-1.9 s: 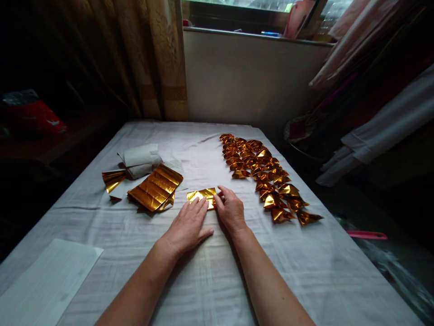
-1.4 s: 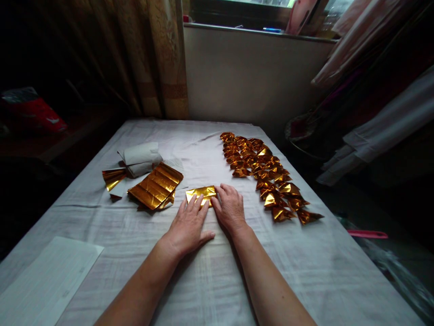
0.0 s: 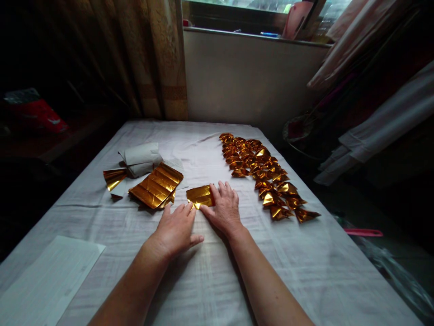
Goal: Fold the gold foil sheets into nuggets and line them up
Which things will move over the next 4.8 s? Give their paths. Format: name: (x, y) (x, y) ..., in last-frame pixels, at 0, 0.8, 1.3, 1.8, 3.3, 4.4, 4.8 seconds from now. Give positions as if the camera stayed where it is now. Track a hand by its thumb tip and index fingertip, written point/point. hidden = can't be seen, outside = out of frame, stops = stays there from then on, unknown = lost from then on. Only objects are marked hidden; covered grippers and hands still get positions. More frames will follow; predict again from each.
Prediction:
left hand: (201, 237)/(200, 213) (198, 212)/(200, 201) (202, 207)/(203, 202) (199, 202)/(200, 204) (201, 209)/(205, 204) (191, 219)/(197, 209) (191, 220)/(197, 210)
right hand: (205, 204)/(212, 185) (218, 199)/(216, 194) (212, 204)/(211, 197) (215, 199)/(213, 199) (219, 194)/(219, 191) (220, 194)/(223, 184) (218, 196)/(219, 196)

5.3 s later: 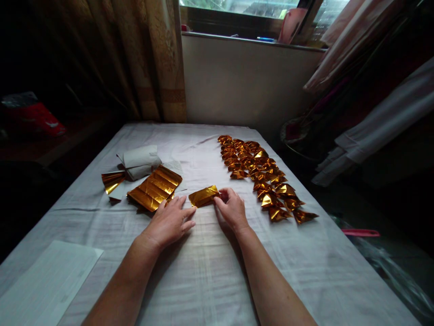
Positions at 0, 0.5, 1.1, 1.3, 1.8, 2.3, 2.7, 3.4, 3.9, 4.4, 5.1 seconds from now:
gold foil sheet: (203, 196) (203, 184) (204, 185) (203, 186) (206, 191) (207, 199) (208, 202) (198, 205) (202, 217) stops
left hand: (192, 222)/(196, 211) (208, 204)/(206, 189) (200, 190)/(199, 189) (196, 189)/(195, 189) (192, 193)/(194, 191) (194, 201)/(201, 196) (201, 211)/(204, 199) (181, 199)/(190, 193) (205, 232)/(209, 224) (196, 240)/(198, 238) (200, 240)/(205, 232)
right hand: (217, 198)/(218, 193) (215, 191)/(216, 183) (211, 194)/(207, 186) (221, 188)/(219, 179) (221, 192)/(219, 185) (219, 197)/(212, 192) (221, 197)/(210, 190) (209, 203)/(204, 203) (210, 227)/(205, 224) (216, 232)/(211, 231) (216, 224)/(217, 219)

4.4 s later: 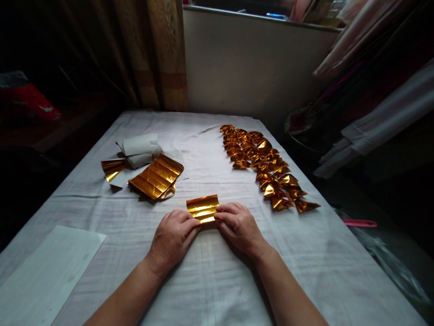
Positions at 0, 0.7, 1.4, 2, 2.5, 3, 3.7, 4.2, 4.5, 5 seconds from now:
gold foil sheet: (203, 209) (203, 207) (203, 207) (203, 210) (203, 207) (210, 222) (210, 211) stops
left hand: (198, 227)/(200, 225) (202, 226)/(207, 219) (199, 235)/(204, 224) (194, 227)/(191, 224) (195, 220)/(196, 219) (191, 216)/(186, 196) (210, 238)/(209, 214) (205, 232)/(206, 217) (202, 227)/(206, 221) (194, 220)/(202, 204)
right hand: (218, 220)/(212, 219) (218, 212)/(218, 207) (222, 211)/(219, 202) (217, 216)/(218, 206) (219, 215)/(215, 213) (225, 206)/(220, 208) (232, 211)/(224, 199) (226, 223)/(217, 216) (222, 216)/(220, 220) (219, 210)/(219, 212)

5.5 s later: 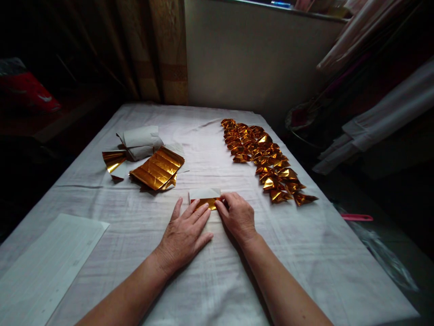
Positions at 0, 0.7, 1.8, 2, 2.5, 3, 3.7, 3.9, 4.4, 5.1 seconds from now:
gold foil sheet: (205, 201) (206, 201) (204, 202) (205, 201) (208, 196) (208, 193) (208, 192) (208, 192) (206, 193) (211, 193)
left hand: (214, 232)/(213, 212) (202, 229)/(204, 214) (193, 220)/(198, 213) (191, 215)/(196, 206) (200, 208)/(199, 208) (200, 204)/(197, 206) (200, 201)/(194, 205) (199, 201)/(194, 205) (197, 201)/(196, 202) (203, 206)/(206, 202)
right hand: (218, 200)/(220, 200) (221, 202)/(223, 195) (215, 222)/(213, 202) (217, 217)/(213, 199) (210, 210)/(204, 203) (206, 204)/(206, 208) (206, 200)/(208, 203) (205, 200)/(208, 202) (209, 200)/(209, 202) (221, 194)/(218, 190)

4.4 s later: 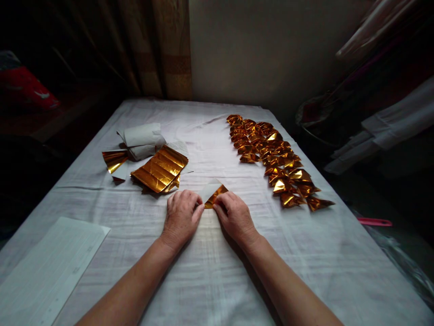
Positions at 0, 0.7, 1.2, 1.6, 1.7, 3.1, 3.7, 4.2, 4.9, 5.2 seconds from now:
gold foil sheet: (212, 196) (217, 196) (215, 200) (213, 201) (212, 200) (207, 204) (207, 201) (209, 206) stops
left hand: (202, 204)/(201, 205) (208, 210)/(211, 206) (208, 210)/(207, 205) (204, 209)/(207, 204) (205, 209)/(208, 204) (212, 222)/(215, 214) (211, 221)/(214, 215) (198, 211)/(205, 209) (200, 211)/(201, 204) (200, 209)/(198, 209)
right hand: (215, 203)/(215, 206) (227, 197)/(225, 192) (232, 204)/(223, 192) (227, 204)/(216, 194) (224, 204)/(214, 197) (215, 204)/(220, 204) (222, 199)/(219, 199) (214, 215)/(211, 207) (211, 211)/(213, 207) (216, 210)/(215, 208)

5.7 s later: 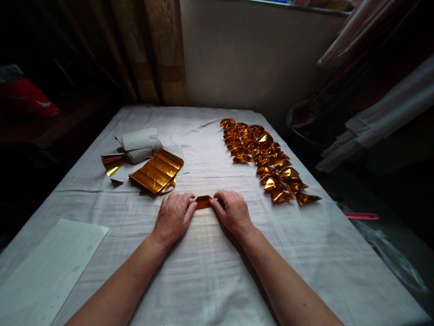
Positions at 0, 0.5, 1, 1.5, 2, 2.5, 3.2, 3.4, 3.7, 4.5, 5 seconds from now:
gold foil sheet: (203, 202) (203, 202) (203, 202) (201, 203) (204, 201) (207, 204) (210, 204) (211, 209) (206, 207) (203, 210) (202, 213)
left hand: (194, 203)/(194, 200) (194, 203)/(193, 204) (192, 203)/(191, 206) (188, 204)/(190, 197) (198, 229)/(199, 206) (203, 209)/(204, 195) (202, 206)/(208, 199) (210, 212)/(209, 210) (203, 211)/(206, 213) (197, 219)/(201, 215) (200, 223)/(200, 225)
right hand: (212, 200)/(213, 201) (211, 200)/(208, 199) (208, 220)/(208, 199) unknown

